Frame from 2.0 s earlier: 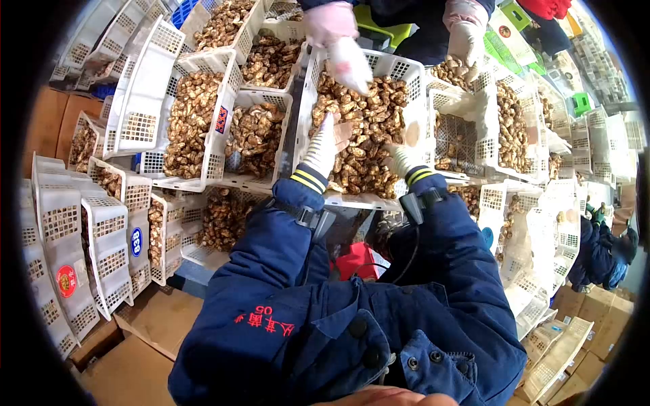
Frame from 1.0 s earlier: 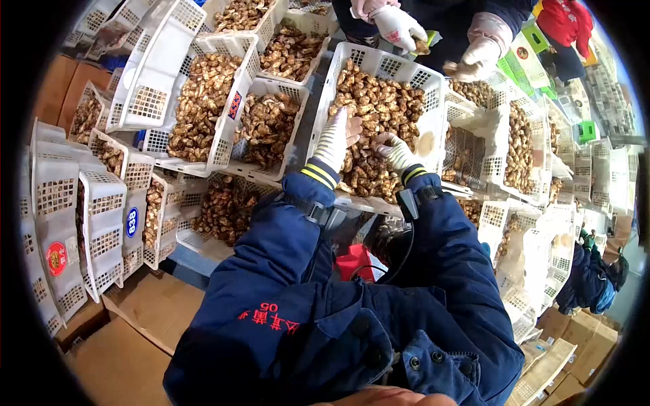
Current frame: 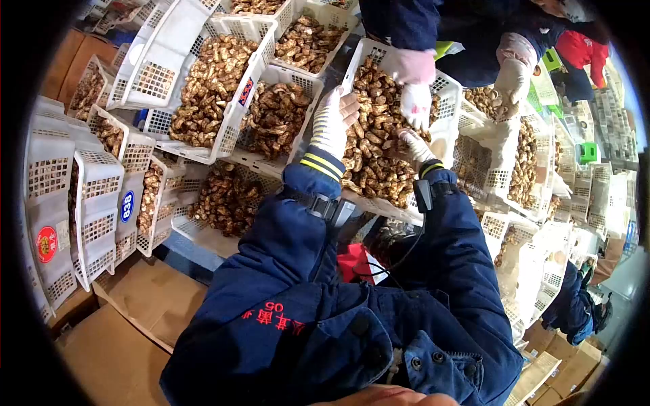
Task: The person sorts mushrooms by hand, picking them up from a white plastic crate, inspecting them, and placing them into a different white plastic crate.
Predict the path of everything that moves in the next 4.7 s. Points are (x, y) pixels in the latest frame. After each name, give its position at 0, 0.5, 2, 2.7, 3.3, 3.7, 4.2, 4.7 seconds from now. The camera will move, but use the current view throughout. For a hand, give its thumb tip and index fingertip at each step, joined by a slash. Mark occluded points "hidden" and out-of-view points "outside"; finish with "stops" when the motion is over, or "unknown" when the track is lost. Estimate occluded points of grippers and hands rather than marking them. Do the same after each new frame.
brown mushroom: hidden (379, 124) (444, 162) (436, 164) (431, 158) (429, 156) (484, 228) hidden
left hand: (336, 91)/(343, 89) (339, 90)/(345, 89) (409, 150)/(418, 139) (418, 159)/(417, 143) (424, 155)/(418, 152) (420, 146)/(423, 150) (407, 136)/(406, 134) (404, 134)/(411, 136)
right hand: (398, 132)/(397, 132) (368, 144)/(375, 129) (447, 166)/(442, 156) (447, 162)/(436, 155) (433, 166)/(426, 159) (433, 166)/(425, 155) (477, 233)/(488, 220) (468, 154)/(432, 147)

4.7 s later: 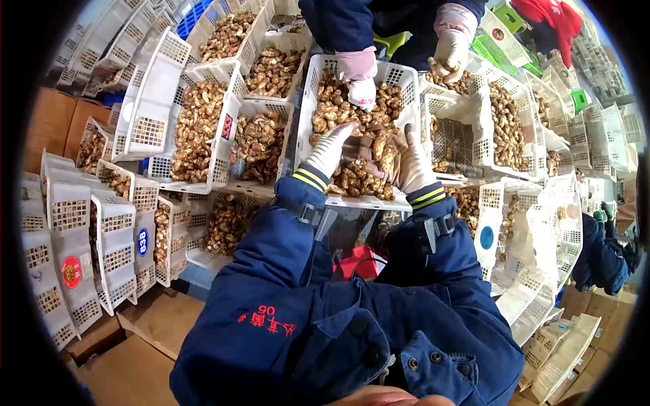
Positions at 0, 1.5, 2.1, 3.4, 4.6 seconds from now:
handful of long brown mushrooms: (385, 151) (505, 124) hidden hidden hidden
left hand: (349, 125)/(360, 126) (346, 126)/(351, 125) (341, 124)/(346, 122) (349, 126)/(350, 121) (350, 126)/(356, 116)
right hand: (411, 124)/(376, 128) (512, 121)/(505, 123) (471, 118)/(464, 117) (367, 139)/(363, 125) (361, 136)/(361, 119)

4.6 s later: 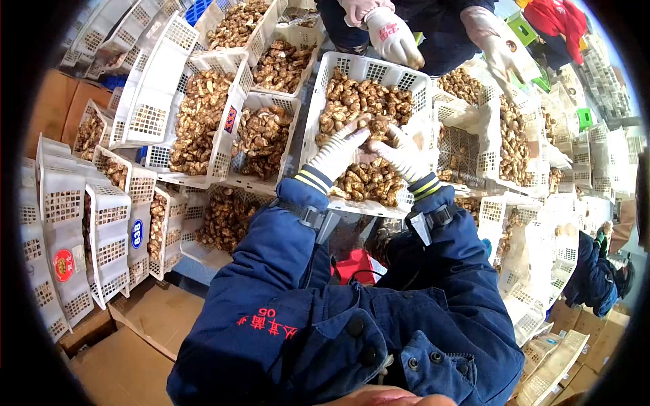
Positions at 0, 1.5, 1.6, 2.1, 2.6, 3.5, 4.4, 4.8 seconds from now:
brown capped mushroom: (377, 129) (462, 196) (482, 223) (502, 220) (492, 209) hidden hidden hidden
large pale brown mushroom: hidden hidden hidden hidden hidden (508, 223) (357, 185) (245, 220)
left hand: (363, 132)/(370, 121) (337, 125)/(341, 120) (338, 130)/(341, 125) (346, 149)/(346, 144) (360, 163)/(358, 155) (402, 179)/(394, 168) (353, 169)/(367, 158) (235, 208)/(241, 205)
right hand: (374, 143)/(374, 126) (462, 200)/(461, 189) (485, 221)/(484, 213) (503, 224)/(504, 221) (487, 217)/(491, 207) (512, 232)/(512, 224) (461, 207)/(460, 190) (423, 198)/(416, 189)

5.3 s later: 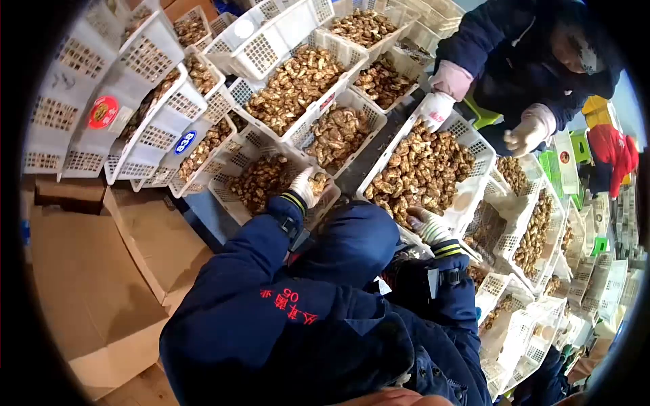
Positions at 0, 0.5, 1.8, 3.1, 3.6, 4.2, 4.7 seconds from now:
large pale brown mushroom: (318, 184) (336, 137) (347, 141) (377, 93) hidden hidden hidden
left hand: (310, 167)/(322, 170) (324, 115)/(344, 119) (343, 115)/(365, 119) (365, 90)/(371, 89) (372, 86)/(379, 88) (342, 88)/(348, 86) (329, 106)/(336, 104)
right hand: (410, 219)/(410, 209) (409, 217)/(409, 208) (410, 217)/(409, 209) (412, 218)/(414, 209) (416, 216)/(415, 209) (413, 223)/(414, 216) (396, 218)/(397, 214)

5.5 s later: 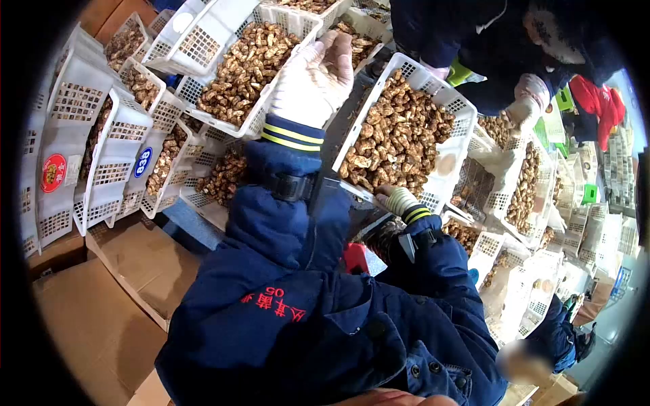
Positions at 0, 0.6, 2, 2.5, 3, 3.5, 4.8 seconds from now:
white perforated plastic crate: (198, 36) (198, 36) (198, 36) (198, 36) (198, 36) (198, 36) (210, 30)
small brown mushroom: hidden (389, 139) (407, 147) (410, 142) (409, 139) (401, 121) hidden
left hand: (319, 46)/(335, 37) (360, 95)/(364, 91) (413, 138)/(413, 123) (412, 142)/(414, 129) (415, 140)/(415, 131) (409, 122)/(412, 117) (194, 74)/(198, 80)
right hand: (378, 196)/(380, 190) (384, 144)/(394, 136) (407, 156)/(410, 151) (411, 152)/(414, 148) (411, 153)/(413, 149) (413, 150)/(418, 142) (402, 152)/(406, 141)

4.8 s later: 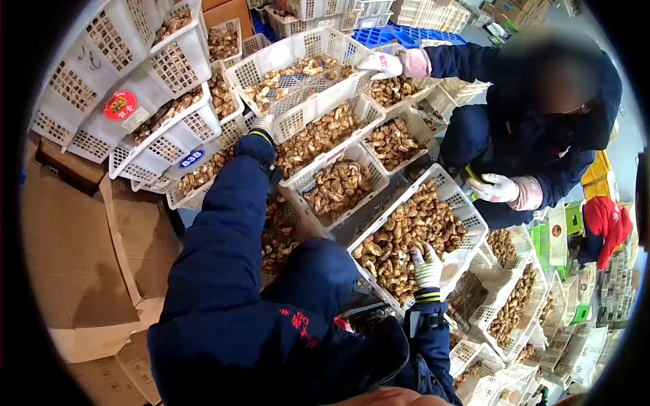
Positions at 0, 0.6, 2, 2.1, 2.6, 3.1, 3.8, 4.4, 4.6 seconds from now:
white perforated plastic crate: (300, 83) (321, 97) stops
stubby brown mushroom: hidden hidden hidden hidden (401, 267) (414, 235) (413, 227) (415, 225) (415, 222)
dark brown mushroom: hidden hidden hidden hidden hidden (439, 245) (439, 259) hidden hidden
left hand: (271, 113)/(270, 119) (278, 127)/(272, 131) (421, 211)/(425, 211) (421, 211)/(425, 211) (419, 213)/(423, 213) (424, 225)/(427, 225) (423, 218)/(421, 216) stops
right hand: (414, 250)/(420, 242) (415, 251)/(420, 247) (420, 272)/(428, 271) (414, 266)/(422, 266) (394, 269)/(404, 266) (434, 244)/(433, 241) (441, 265)/(438, 255) (413, 264)/(414, 257) (403, 254)/(406, 254)

